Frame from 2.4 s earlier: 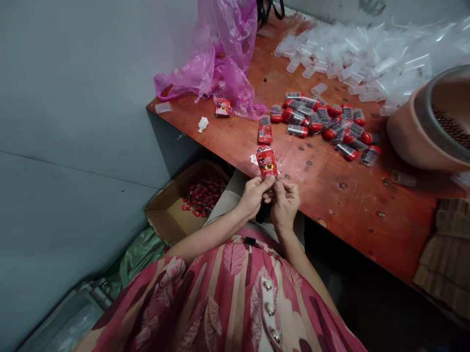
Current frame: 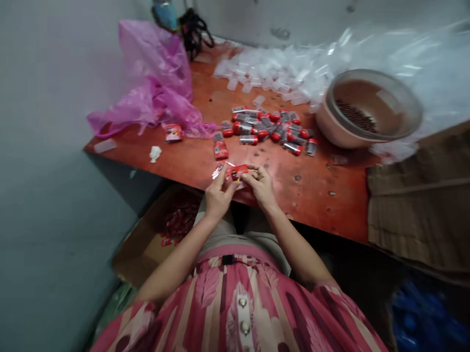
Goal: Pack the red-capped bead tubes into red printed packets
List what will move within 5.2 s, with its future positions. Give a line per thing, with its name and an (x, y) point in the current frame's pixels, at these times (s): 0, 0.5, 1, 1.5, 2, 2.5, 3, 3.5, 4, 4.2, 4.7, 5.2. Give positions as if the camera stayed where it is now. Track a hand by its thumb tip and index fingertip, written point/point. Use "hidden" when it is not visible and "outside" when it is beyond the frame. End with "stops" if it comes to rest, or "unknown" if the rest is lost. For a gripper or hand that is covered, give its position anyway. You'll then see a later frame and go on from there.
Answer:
red printed packet: (239, 173) (245, 185) (238, 187) (236, 183) (238, 179) (238, 179) (237, 182) (228, 182) (223, 194) (206, 198) hidden hidden
red-capped bead tube: (311, 147) (311, 147) (313, 149) (256, 196) (257, 191) (247, 190) (242, 191) (234, 198) (230, 201) (213, 203) hidden hidden
left hand: (238, 181)/(235, 173) (247, 188)/(242, 193) (237, 182)/(236, 186) (238, 180)/(239, 186) (246, 184)/(245, 185) (242, 186)/(242, 194) (241, 192)/(240, 204) (233, 195)/(235, 198) (231, 202)/(233, 207) (218, 205)/(219, 211) (214, 191)/(210, 181) (219, 173)/(223, 169)
right hand: (243, 174)/(246, 168) (300, 151)/(299, 153) (305, 159)/(306, 160) (258, 199)/(258, 198) (257, 194)/(256, 192) (251, 193)/(249, 195) (246, 197)/(246, 199) (240, 202)/(242, 202) (234, 197)/(240, 201) (217, 199)/(225, 203) (226, 199)/(229, 205) (232, 198)/(235, 199)

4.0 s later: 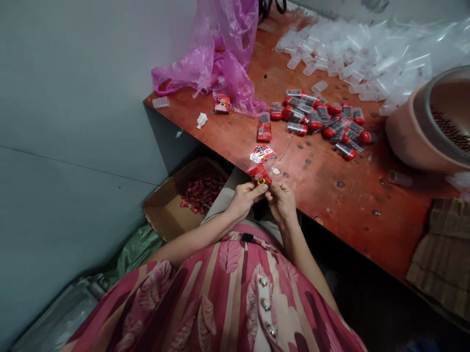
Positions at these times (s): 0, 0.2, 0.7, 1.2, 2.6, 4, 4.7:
red printed packet: (259, 175) (241, 174) hidden hidden hidden hidden hidden
red-capped bead tube: (264, 184) (247, 181) hidden hidden hidden hidden hidden
red printed packet: hidden hidden hidden hidden (250, 159) (274, 160) (271, 158)
red-capped bead tube: (297, 128) (297, 128) (297, 128) (297, 128) (302, 139) (286, 175) (282, 177)
left hand: (267, 185)/(265, 191) (252, 184)/(250, 191) (250, 170)/(248, 160) (257, 154)/(261, 152) (253, 156)/(252, 161) (283, 163)/(281, 166) (283, 167)/(281, 165)
right hand: (270, 181)/(273, 188) (252, 178)/(256, 185) (261, 182)/(260, 188) (266, 182)/(267, 185) (299, 142)/(306, 129) (285, 179)/(286, 173) (279, 183)/(283, 178)

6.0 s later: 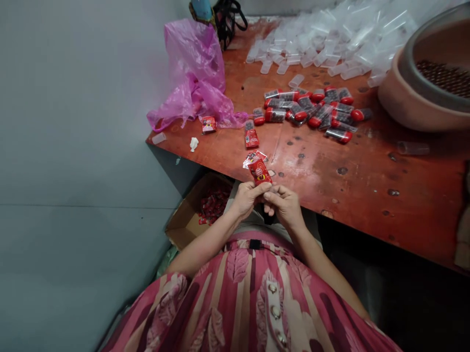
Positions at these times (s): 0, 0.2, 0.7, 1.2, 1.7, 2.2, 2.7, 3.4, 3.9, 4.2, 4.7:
red printed packet: (259, 172) (256, 171) (251, 168) (234, 180) hidden hidden hidden hidden hidden hidden hidden
red-capped bead tube: (264, 184) (263, 186) (258, 184) (241, 188) hidden hidden hidden hidden hidden hidden hidden
red printed packet: hidden hidden hidden hidden hidden (264, 159) (258, 176) (241, 167) (251, 164) stops
red-capped bead tube: hidden hidden hidden hidden hidden hidden hidden (268, 157) (268, 174) stops
left hand: (271, 184)/(273, 189) (262, 178)/(271, 182) (260, 174)/(263, 179) (242, 189)/(246, 191) (251, 169)/(251, 159) (256, 166)/(260, 158) (258, 177)/(252, 187) (237, 160)/(239, 164) (253, 161)/(254, 166) (254, 162)/(255, 165) (260, 165)/(261, 168)
right hand: (266, 192)/(269, 197) (265, 190)/(266, 194) (267, 190)/(268, 188) (247, 191)/(254, 192) (257, 186)/(261, 187) (264, 162)/(270, 153) (261, 158)/(261, 154) (270, 162)/(271, 159) (273, 178)/(273, 174) (276, 177)/(276, 174) (273, 181)/(273, 174)

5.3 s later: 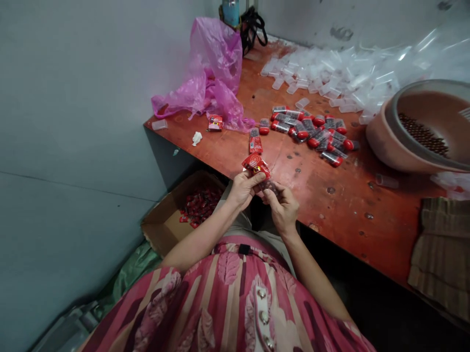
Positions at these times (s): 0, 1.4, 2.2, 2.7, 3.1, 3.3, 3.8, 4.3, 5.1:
red printed packet: (257, 167) (267, 171) (265, 172) (263, 172) (265, 179) (262, 177) (252, 181) (245, 178) (238, 182)
red-capped bead tube: (267, 185) (269, 185) (266, 187) (265, 188) (267, 190) (265, 190) (260, 192) (254, 191) (244, 190)
left hand: (265, 174)/(265, 174) (266, 184)/(268, 190) (256, 183)/(259, 185) (259, 180)/(259, 181) (267, 187)/(265, 196) (264, 185)/(264, 192) (257, 186)/(253, 193) (254, 186)/(251, 191) (239, 188)/(240, 194)
right hand: (267, 191)/(270, 185) (269, 191)/(272, 189) (268, 191)/(269, 191) (267, 192)/(269, 191) (268, 193)/(272, 193) (267, 193)/(272, 193) (259, 197)/(268, 195) (257, 195)/(260, 193) (244, 196)/(252, 196)

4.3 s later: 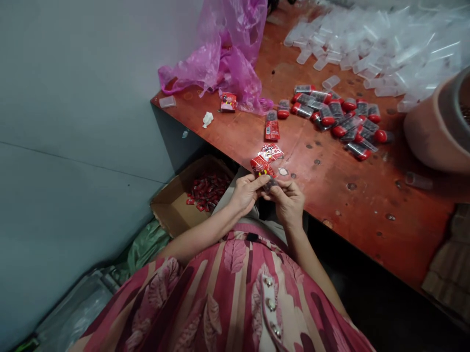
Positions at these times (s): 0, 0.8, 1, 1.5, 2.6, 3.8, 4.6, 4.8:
red printed packet: (261, 167) (252, 171) (217, 178) hidden hidden hidden hidden hidden
red-capped bead tube: (269, 182) (258, 180) hidden hidden hidden hidden hidden hidden
red printed packet: hidden hidden hidden hidden (287, 174) (281, 166) (285, 165) (287, 160)
red-capped bead tube: hidden hidden hidden hidden hidden (297, 186) (288, 191) (286, 190)
left hand: (270, 177)/(266, 181) (254, 178)/(253, 183) (226, 178)/(230, 180) (269, 155)/(273, 151) (290, 174)/(285, 178) (292, 167)/(286, 170) (294, 175)/(290, 177) (294, 168)/(292, 173)
right hand: (272, 186)/(275, 184) (257, 186)/(266, 187) (260, 184)/(266, 184) (278, 180)/(280, 185) (367, 143)/(362, 142) (307, 189)/(298, 186) (296, 190)/(290, 187) (294, 192)/(289, 187)

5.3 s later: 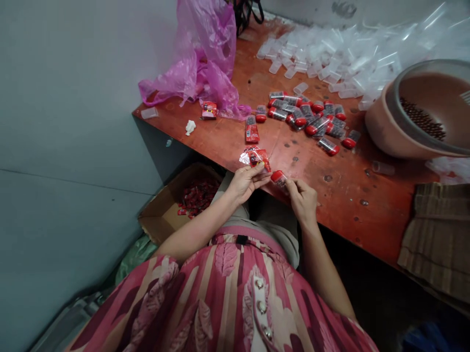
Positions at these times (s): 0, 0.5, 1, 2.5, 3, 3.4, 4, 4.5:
red printed packet: (259, 161) (277, 176) (261, 169) (270, 166) (268, 165) (267, 166) (265, 173) (249, 174)
red-capped bead tube: (282, 182) (285, 180) (287, 178) (280, 185) (276, 184) (271, 183) (267, 184) (254, 184)
left hand: (264, 163)/(264, 168) (278, 175)/(279, 181) (263, 165)/(264, 168) (279, 175)/(278, 179) (274, 173)/(271, 180) (271, 175)/(270, 183) (274, 183)/(272, 191) (259, 184)/(259, 188)
right hand: (288, 181)/(284, 184) (279, 170)/(281, 161) (289, 184)/(294, 179) (281, 188)/(285, 185) (275, 191)/(280, 189) (274, 189)/(278, 188) (272, 187)/(276, 189) (255, 188)/(262, 190)

